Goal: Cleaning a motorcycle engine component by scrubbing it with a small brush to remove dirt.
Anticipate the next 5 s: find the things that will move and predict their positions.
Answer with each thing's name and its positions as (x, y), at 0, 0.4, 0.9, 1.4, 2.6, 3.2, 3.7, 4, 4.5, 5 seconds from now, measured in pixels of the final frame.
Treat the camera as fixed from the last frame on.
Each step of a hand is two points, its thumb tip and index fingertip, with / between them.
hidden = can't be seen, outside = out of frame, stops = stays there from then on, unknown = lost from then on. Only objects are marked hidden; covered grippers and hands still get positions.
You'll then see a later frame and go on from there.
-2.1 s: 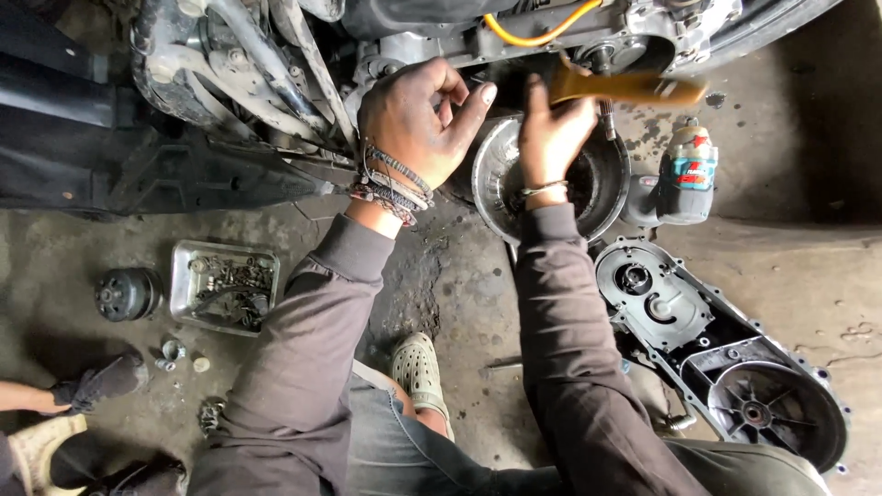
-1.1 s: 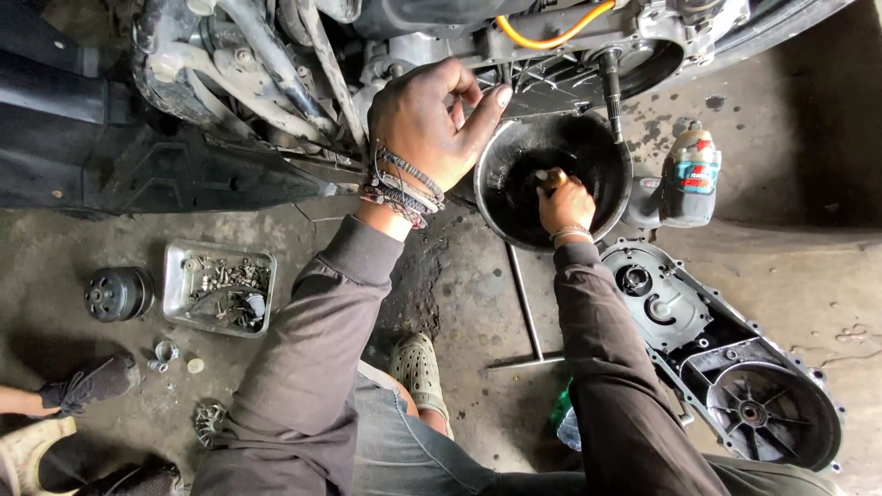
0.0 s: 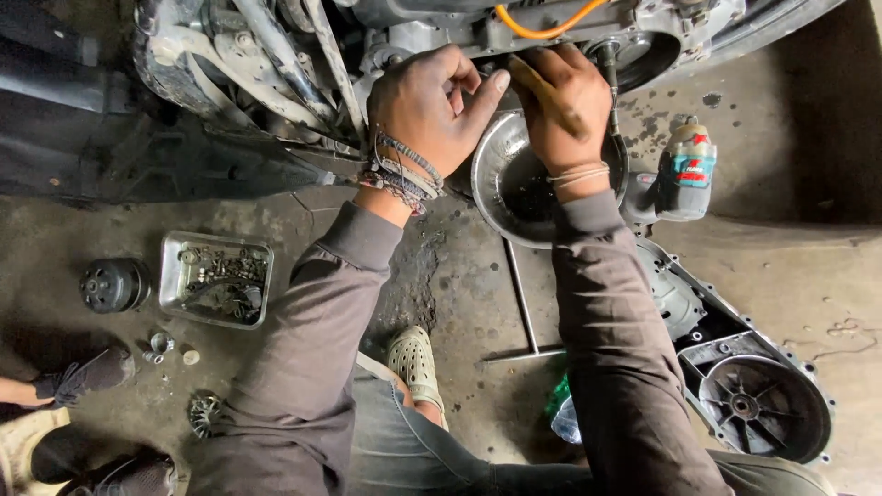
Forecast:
paintbrush with yellow-orange handle: (537, 87) (538, 108) (589, 120) (579, 94) (577, 113) (557, 118) (568, 111) (566, 114) (530, 136) (545, 135)
right hand: (512, 69)/(522, 67) (509, 94)/(520, 61) (545, 89)/(567, 77) (537, 87)/(561, 78) (566, 55)/(541, 75) (559, 71)/(529, 82) (576, 72)/(554, 103) (542, 84)/(530, 93) (513, 127)/(535, 107) (505, 101)/(520, 111)

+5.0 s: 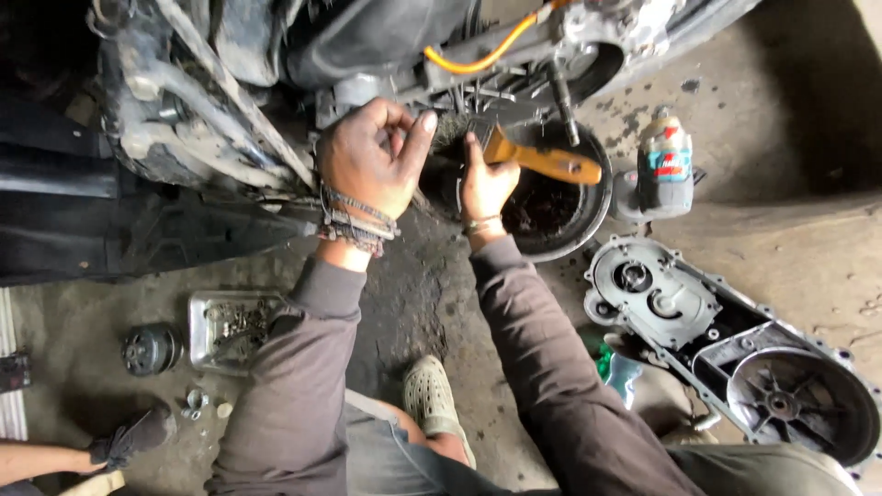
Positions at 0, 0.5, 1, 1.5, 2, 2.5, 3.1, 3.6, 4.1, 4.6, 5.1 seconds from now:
paintbrush with yellow-orange handle: (513, 153) (522, 145) (551, 138) (502, 168) (548, 152) (604, 141) (585, 141) (543, 135) (531, 135) (510, 142) (549, 116)
right hand: (467, 129)/(485, 134) (487, 126)/(509, 126) (526, 139)/(559, 115) (508, 144)/(509, 125) (552, 129)/(563, 113) (566, 120)/(567, 132) (559, 109)/(564, 108) (512, 105)/(523, 103) (500, 127)/(541, 117) (477, 123)/(489, 110) (500, 93)/(502, 115)

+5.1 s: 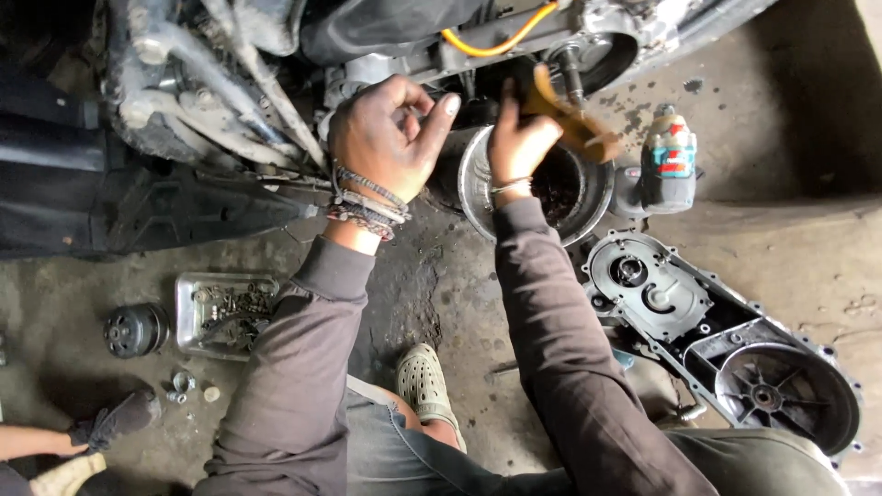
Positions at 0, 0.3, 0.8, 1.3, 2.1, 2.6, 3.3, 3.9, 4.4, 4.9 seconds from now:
paintbrush with yellow-orange handle: (557, 110) (535, 116) (551, 111) (568, 105) (508, 137) (510, 118) (488, 161) (480, 149) (465, 150) (459, 152)
right hand: (510, 84)/(510, 107) (502, 101)/(527, 88) (515, 104)/(540, 87) (524, 81)/(529, 86) (489, 124)/(499, 95) (478, 119)/(501, 100) (486, 164)/(494, 110) (480, 124)/(490, 99) (458, 126)/(469, 103) (453, 127)/(462, 107)

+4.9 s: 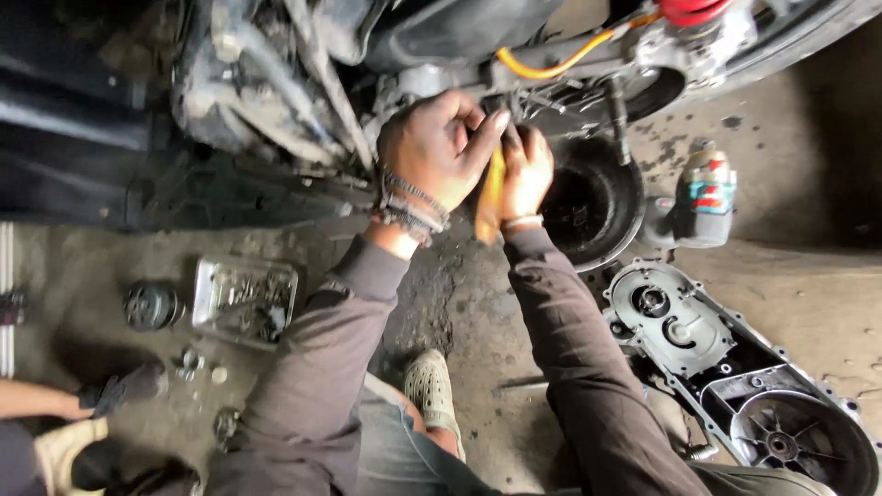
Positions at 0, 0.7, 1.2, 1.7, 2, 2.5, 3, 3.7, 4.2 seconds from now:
paintbrush with yellow-orange handle: (496, 165) (492, 162) (507, 172) (580, 172) (573, 197) (560, 202) (558, 187) (494, 175) (471, 153)
left hand: (505, 115)/(479, 136) (503, 111)/(475, 127) (502, 116)/(475, 133) (474, 110)/(468, 138) (436, 96)/(475, 115) (451, 98)/(481, 121) (438, 91)/(479, 117) (459, 87)/(468, 95) (460, 85)/(473, 97)
right hand: (493, 140)/(504, 121) (482, 139)/(492, 141) (508, 146)/(510, 117) (566, 163)/(577, 148) (560, 191)/(567, 164) (546, 214)/(568, 214) (553, 197)/(553, 185) (456, 159)/(474, 141) (460, 159)/(478, 119)

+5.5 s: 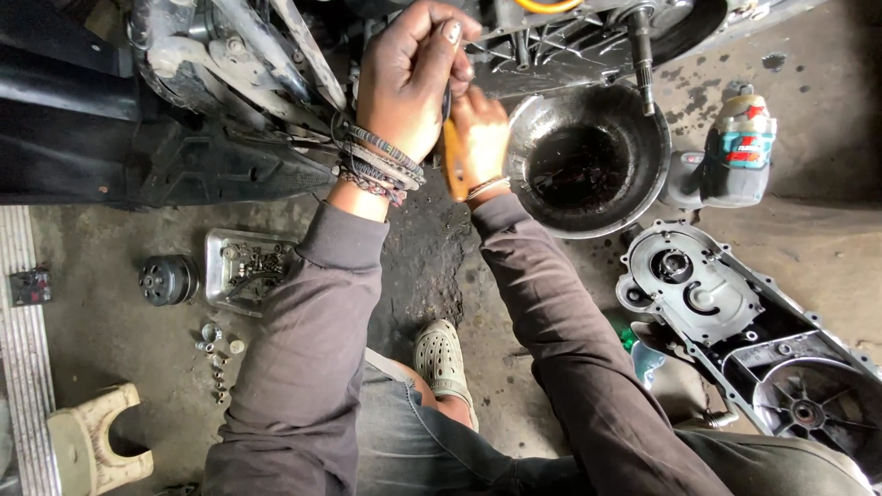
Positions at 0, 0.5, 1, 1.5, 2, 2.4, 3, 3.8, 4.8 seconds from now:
paintbrush with yellow-orange handle: (453, 141) (469, 116) (467, 131) (491, 127) (461, 138) (471, 139) (477, 136) (488, 126) (504, 131)
right hand: (458, 112)/(454, 106) (454, 111)/(460, 86) (460, 110)/(466, 92) (462, 100)/(479, 90) (451, 130)/(459, 132) (452, 119)/(462, 105) (462, 122)/(465, 107) (472, 116)/(476, 99) (499, 115)/(498, 114)

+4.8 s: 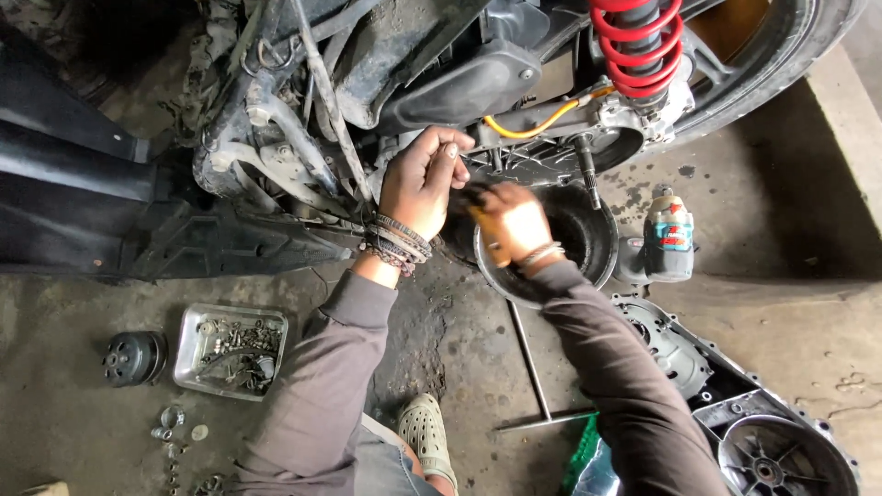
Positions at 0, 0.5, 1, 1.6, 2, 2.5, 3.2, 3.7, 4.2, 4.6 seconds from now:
paintbrush with yellow-orange handle: (485, 220) (496, 218) (489, 218) (487, 215) (494, 209) (501, 212) (499, 212) (536, 211) (548, 205) (563, 203)
right hand: (480, 208)/(480, 207) (483, 209)/(475, 200) (474, 200)/(475, 190) (474, 201)/(483, 174) (478, 200)/(489, 175) (498, 205)/(485, 187) (509, 200)/(510, 177) (526, 197)/(525, 173) (544, 193)/(551, 179) (545, 194)/(561, 182)

